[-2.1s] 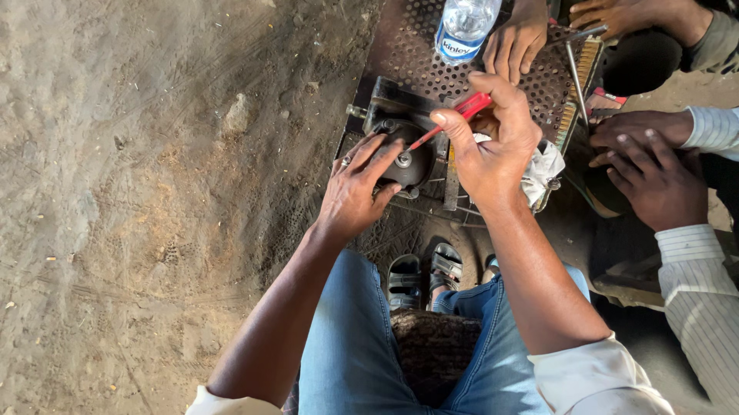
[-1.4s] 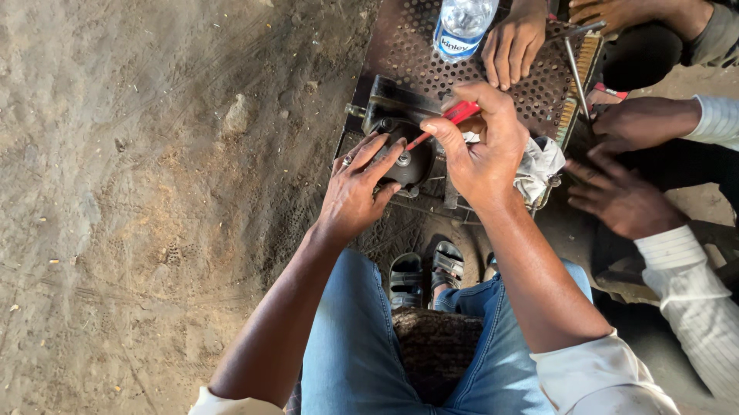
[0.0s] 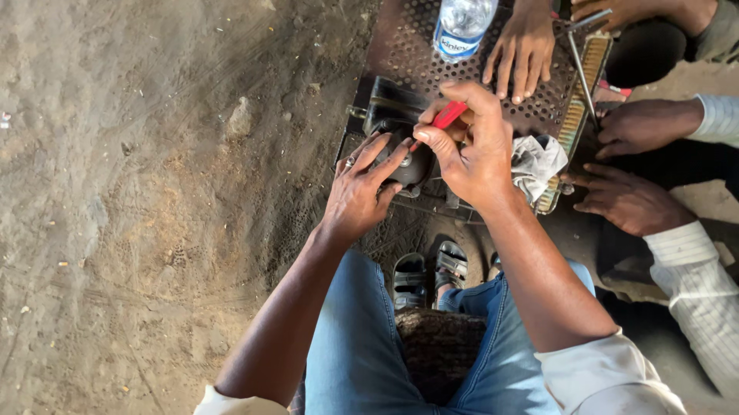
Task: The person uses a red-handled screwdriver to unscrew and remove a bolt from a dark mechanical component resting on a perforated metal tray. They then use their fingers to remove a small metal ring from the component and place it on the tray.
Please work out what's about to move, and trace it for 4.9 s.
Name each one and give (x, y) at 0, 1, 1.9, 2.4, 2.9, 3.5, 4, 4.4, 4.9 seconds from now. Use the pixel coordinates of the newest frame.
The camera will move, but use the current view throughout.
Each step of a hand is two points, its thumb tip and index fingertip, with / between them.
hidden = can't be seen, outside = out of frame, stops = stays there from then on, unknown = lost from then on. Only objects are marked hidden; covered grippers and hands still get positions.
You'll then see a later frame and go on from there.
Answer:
red-handled screwdriver: (440, 122) (435, 138) (418, 142) (432, 134) (421, 144) (423, 149) (419, 138) (416, 129) (414, 157)
left hand: (398, 190)/(407, 144) (401, 188)/(373, 127) (402, 192)/(395, 147) (400, 192)/(397, 147) (401, 192)/(403, 149) (399, 193)/(386, 141) (400, 182)/(395, 153) (401, 166)/(402, 154) (403, 181)/(402, 159)
right hand: (417, 131)/(449, 86) (466, 104)/(449, 131) (408, 128)/(398, 104) (439, 120)/(435, 106) (452, 122)/(424, 121) (455, 127)/(431, 130) (396, 130)/(390, 109) (392, 134)/(401, 114) (420, 153)/(412, 143)

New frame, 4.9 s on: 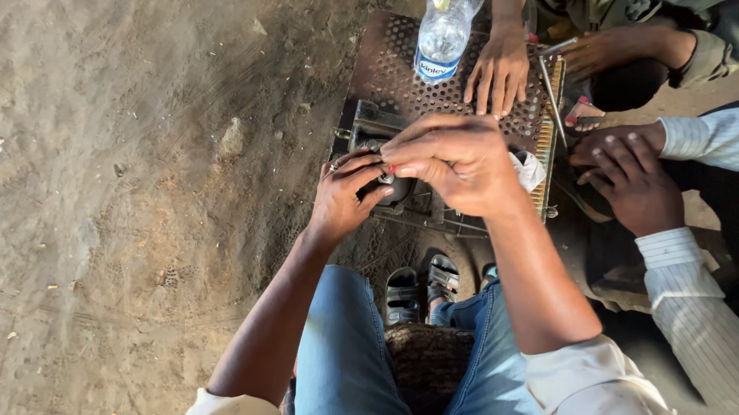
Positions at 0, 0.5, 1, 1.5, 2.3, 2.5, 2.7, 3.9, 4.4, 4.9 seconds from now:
red-handled screwdriver: (393, 169) (404, 150) (397, 154) (402, 163) hidden hidden hidden (398, 148) (404, 169) hidden
left hand: (390, 192)/(387, 171) (402, 172)/(398, 153) (402, 162)/(395, 149) (410, 176)/(407, 155) (390, 185)/(385, 172) (386, 183)/(383, 175) (387, 182)/(382, 176) (393, 179)/(383, 176) (396, 183)/(389, 173) (385, 180)/(388, 173)
right hand: (398, 166)/(389, 157) (386, 165)/(390, 139) (380, 173)/(382, 135) (408, 164)/(403, 149) (412, 162)/(397, 168) (376, 158)/(353, 141) (391, 169)/(364, 162) (394, 135)/(377, 115) (439, 163)/(421, 169) (402, 153)/(409, 172)

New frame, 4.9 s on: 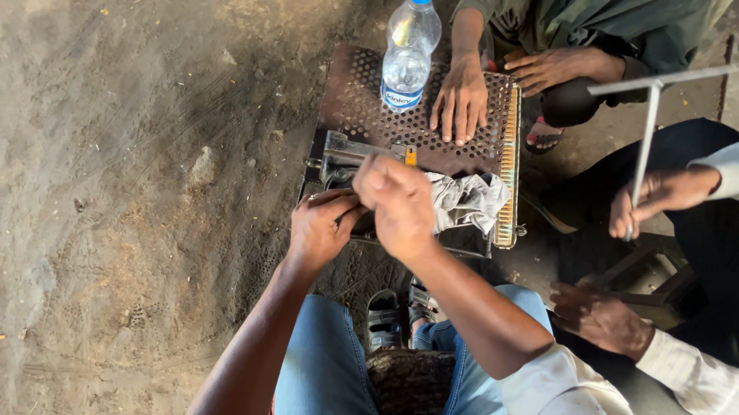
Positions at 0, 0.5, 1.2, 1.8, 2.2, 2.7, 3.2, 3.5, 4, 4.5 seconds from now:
red-handled screwdriver: hidden hidden hidden hidden hidden hidden (364, 199) (369, 194) (376, 185) (387, 186)
right hand: (367, 185)/(376, 202) (358, 177)/(352, 188) (365, 170)/(366, 197) (394, 203)/(394, 217) (361, 194)/(376, 213) (390, 169)/(390, 206) (362, 174)/(364, 189) (364, 182)/(349, 183) (357, 190)/(351, 195) (370, 197)/(360, 194)

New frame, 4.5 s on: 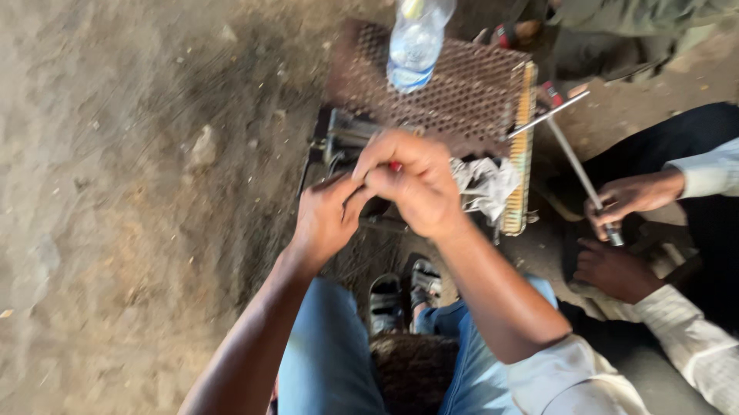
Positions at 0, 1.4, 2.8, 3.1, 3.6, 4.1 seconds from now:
red-handled screwdriver: (395, 167) (386, 155) (378, 178) (377, 174) (376, 166) hidden
left hand: (369, 188)/(367, 179) (320, 163)/(256, 119) (368, 196)/(362, 180) stops
right hand: (377, 179)/(366, 175) (388, 152)/(385, 126) (386, 177)/(380, 163) (373, 176)/(368, 162) (359, 182)/(360, 152) (362, 186)/(355, 167)

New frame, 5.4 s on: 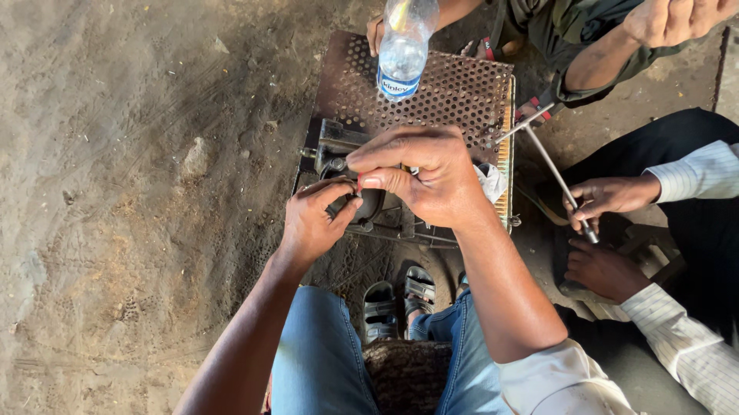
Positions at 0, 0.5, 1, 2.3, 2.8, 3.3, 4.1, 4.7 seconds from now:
right hand: (361, 178)/(356, 160) (366, 177)/(362, 156) (370, 183)/(367, 160) (367, 191)/(364, 166) (375, 184)/(370, 166) (370, 180)/(363, 169) (366, 189)/(365, 167) (372, 184)/(365, 174)

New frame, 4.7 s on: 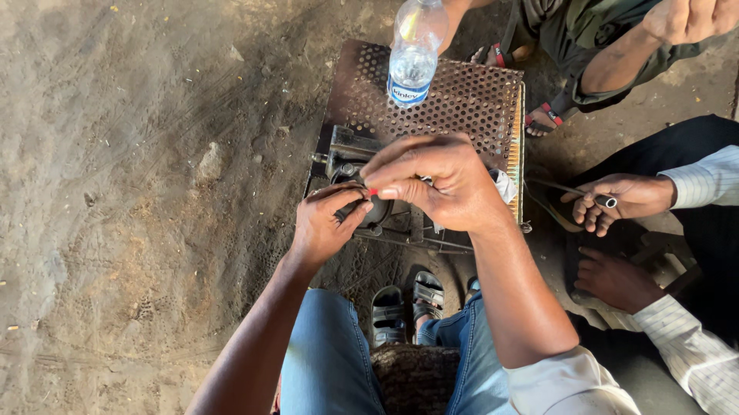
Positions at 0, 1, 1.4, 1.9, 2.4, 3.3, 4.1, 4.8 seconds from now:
red-handled screwdriver: (371, 191) (374, 188) (376, 192) (386, 173) (447, 121) (499, 122) (486, 206) (456, 159)
left hand: (370, 205)/(363, 194) (370, 205)/(362, 192) (370, 207)/(364, 192) (372, 207)/(365, 192) (369, 207)/(367, 195) (373, 196)/(367, 188) (358, 205)/(353, 191) (346, 198)/(339, 191)
right hand: (379, 191)/(373, 181) (376, 191)/(375, 171) (377, 192)/(376, 170) (371, 188)/(373, 162) (495, 115)/(515, 93) (496, 97)/(517, 87) (490, 222)/(496, 217) (458, 183)/(466, 173)

